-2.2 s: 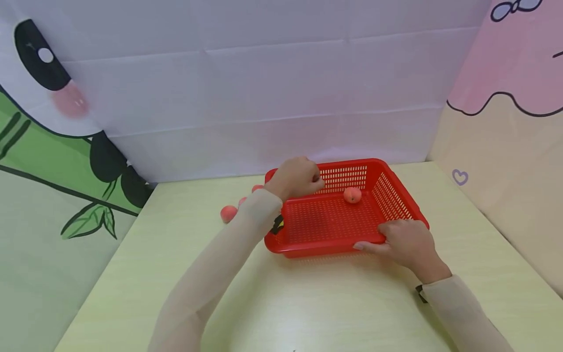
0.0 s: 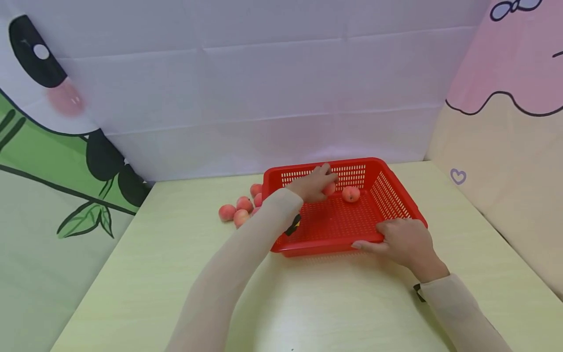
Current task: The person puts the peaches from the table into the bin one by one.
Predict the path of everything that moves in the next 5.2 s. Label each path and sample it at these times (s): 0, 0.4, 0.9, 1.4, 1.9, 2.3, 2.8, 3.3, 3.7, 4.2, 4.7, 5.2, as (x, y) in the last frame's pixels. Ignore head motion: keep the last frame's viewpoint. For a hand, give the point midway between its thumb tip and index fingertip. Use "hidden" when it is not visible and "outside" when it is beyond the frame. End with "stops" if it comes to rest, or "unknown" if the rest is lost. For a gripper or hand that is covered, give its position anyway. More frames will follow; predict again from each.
left hand: (325, 190) (326, 188) (327, 193) (325, 193) (328, 193) (329, 193) (331, 192) (330, 191) (332, 192) (331, 176) (296, 138) (235, 149)

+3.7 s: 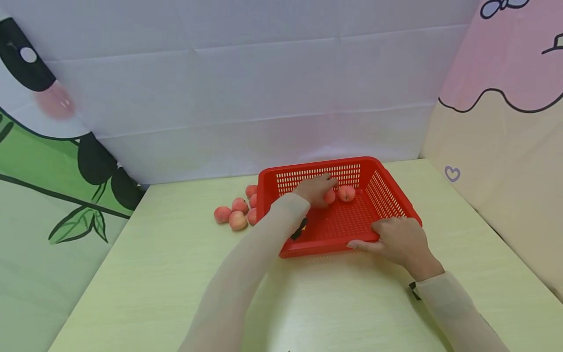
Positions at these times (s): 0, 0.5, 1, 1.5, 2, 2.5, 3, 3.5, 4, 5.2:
left hand: (327, 192) (326, 176) (289, 138) (228, 150) (215, 183) (221, 209) (226, 216) (226, 218) (226, 222) (218, 223)

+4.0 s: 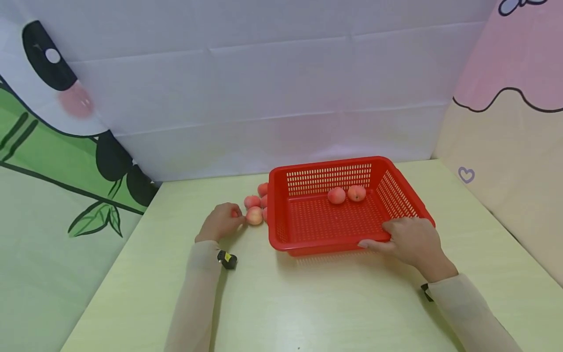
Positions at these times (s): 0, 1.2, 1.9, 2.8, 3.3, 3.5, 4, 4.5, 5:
small pink peach: (234, 212) hidden hidden hidden hidden hidden hidden hidden (259, 173)
left hand: (235, 220) (228, 221) (227, 217) (225, 213) (226, 210) (226, 208) (230, 198) (242, 189) (257, 179)

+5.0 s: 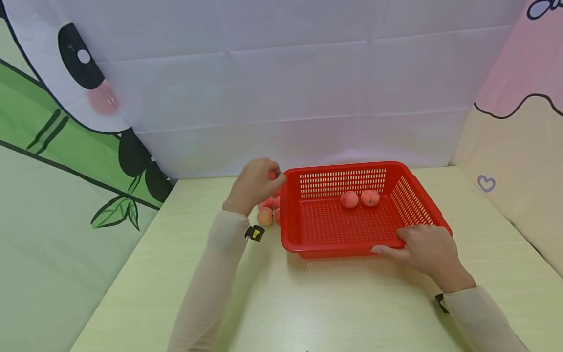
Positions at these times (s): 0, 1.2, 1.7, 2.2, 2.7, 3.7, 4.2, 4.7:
small pink peach: (273, 175) (309, 163) (319, 167) (329, 171) (334, 178) (334, 195) (334, 199) (335, 201)
left hand: (270, 180) (307, 165) (314, 170) (326, 173) (331, 180) (329, 196) (330, 200) (329, 202)

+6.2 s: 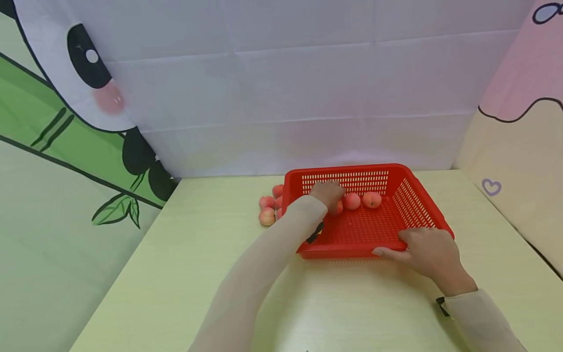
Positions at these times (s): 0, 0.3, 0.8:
left hand: (332, 206) (332, 207) (339, 185)

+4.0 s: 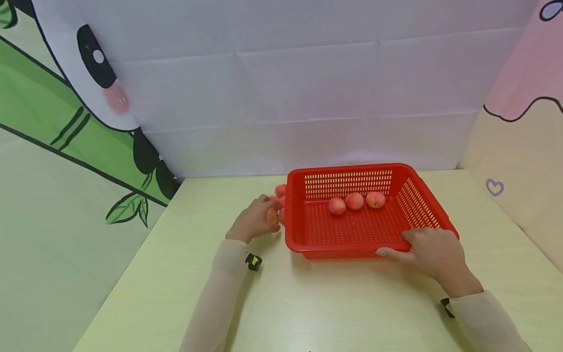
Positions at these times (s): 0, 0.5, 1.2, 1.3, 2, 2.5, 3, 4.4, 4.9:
left hand: (273, 217) (275, 219) (271, 224) (271, 225) (265, 221) (258, 211) (254, 205) (259, 204) (268, 190)

